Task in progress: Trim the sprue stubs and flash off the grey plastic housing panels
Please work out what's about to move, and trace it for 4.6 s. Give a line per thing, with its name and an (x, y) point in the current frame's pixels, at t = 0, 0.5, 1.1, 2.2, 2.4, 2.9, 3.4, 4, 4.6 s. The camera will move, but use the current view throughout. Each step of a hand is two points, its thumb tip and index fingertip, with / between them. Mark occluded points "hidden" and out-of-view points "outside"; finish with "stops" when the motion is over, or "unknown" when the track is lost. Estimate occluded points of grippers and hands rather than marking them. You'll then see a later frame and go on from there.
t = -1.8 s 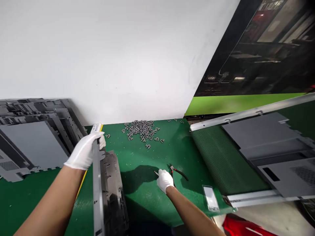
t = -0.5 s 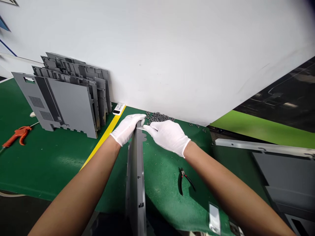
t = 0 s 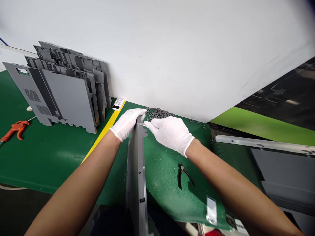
grey plastic housing panel: (137, 180) (137, 182) (138, 182) (137, 182) (136, 182) (138, 185) stops
slim metal utility knife: (150, 126) (149, 126) (149, 128) (146, 140) (164, 121) (152, 222) (151, 219) (151, 225) hidden
left hand: (147, 111)/(141, 120) (147, 112)/(142, 120) (146, 111)/(142, 119) (146, 111)/(140, 119) (147, 112)/(141, 120) (147, 128)/(145, 120) (144, 128)/(144, 120) stops
right hand: (145, 124)/(155, 131) (146, 124)/(156, 132) (146, 126)/(156, 133) (143, 134)/(156, 141) (164, 115)/(167, 133) (160, 219)/outside (162, 220)/outside (158, 222)/outside unknown

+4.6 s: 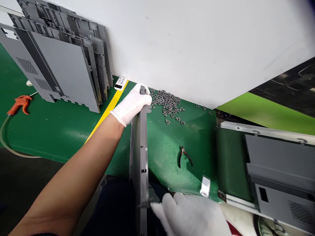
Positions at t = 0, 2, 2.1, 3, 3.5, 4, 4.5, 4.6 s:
grey plastic housing panel: (140, 161) hidden hidden (139, 159) (131, 151) (130, 153) stops
slim metal utility knife: hidden (183, 164) (185, 162) (162, 139) (147, 108) (137, 100) (134, 103) (134, 103)

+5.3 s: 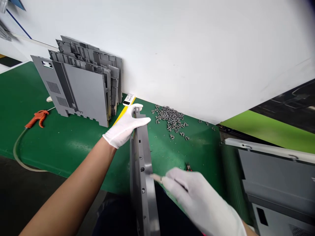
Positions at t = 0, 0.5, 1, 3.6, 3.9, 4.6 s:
grey plastic housing panel: (143, 177) (144, 189) (146, 190) (130, 160) (126, 159) (122, 162)
slim metal utility knife: (158, 179) (160, 229) (160, 227) (180, 179) stops
left hand: (150, 118)/(144, 109) (150, 122)/(143, 110) (150, 122)/(142, 110) (148, 123)/(144, 123) (120, 151)/(117, 147) (117, 184)/(129, 175)
right hand: (162, 175)/(178, 193) (167, 223)/outside (171, 230)/outside (183, 171)/(178, 178) (187, 179)/(184, 184) (173, 183)/(173, 188)

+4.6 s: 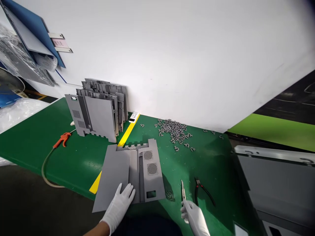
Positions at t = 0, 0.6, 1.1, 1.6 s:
grey plastic housing panel: (129, 177) (122, 160) (118, 150) (75, 136)
left hand: (124, 200)/(136, 192) (111, 161)/(117, 162) (84, 152)/(85, 143) (46, 118)/(55, 118)
right hand: (180, 200)/(182, 206) (164, 161)/(155, 157) (152, 139)/(154, 131) (110, 136)/(112, 134)

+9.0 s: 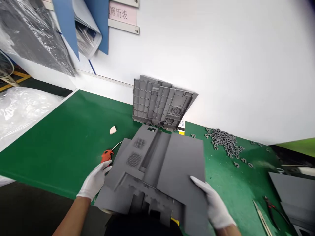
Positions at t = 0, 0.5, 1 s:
grey plastic housing panel: (160, 172) (237, 203) (180, 195)
grey plastic housing panel: (116, 193) (128, 196) (143, 200)
right hand: (195, 184)/(193, 177) (253, 225)/(248, 215) (179, 215)/(174, 204)

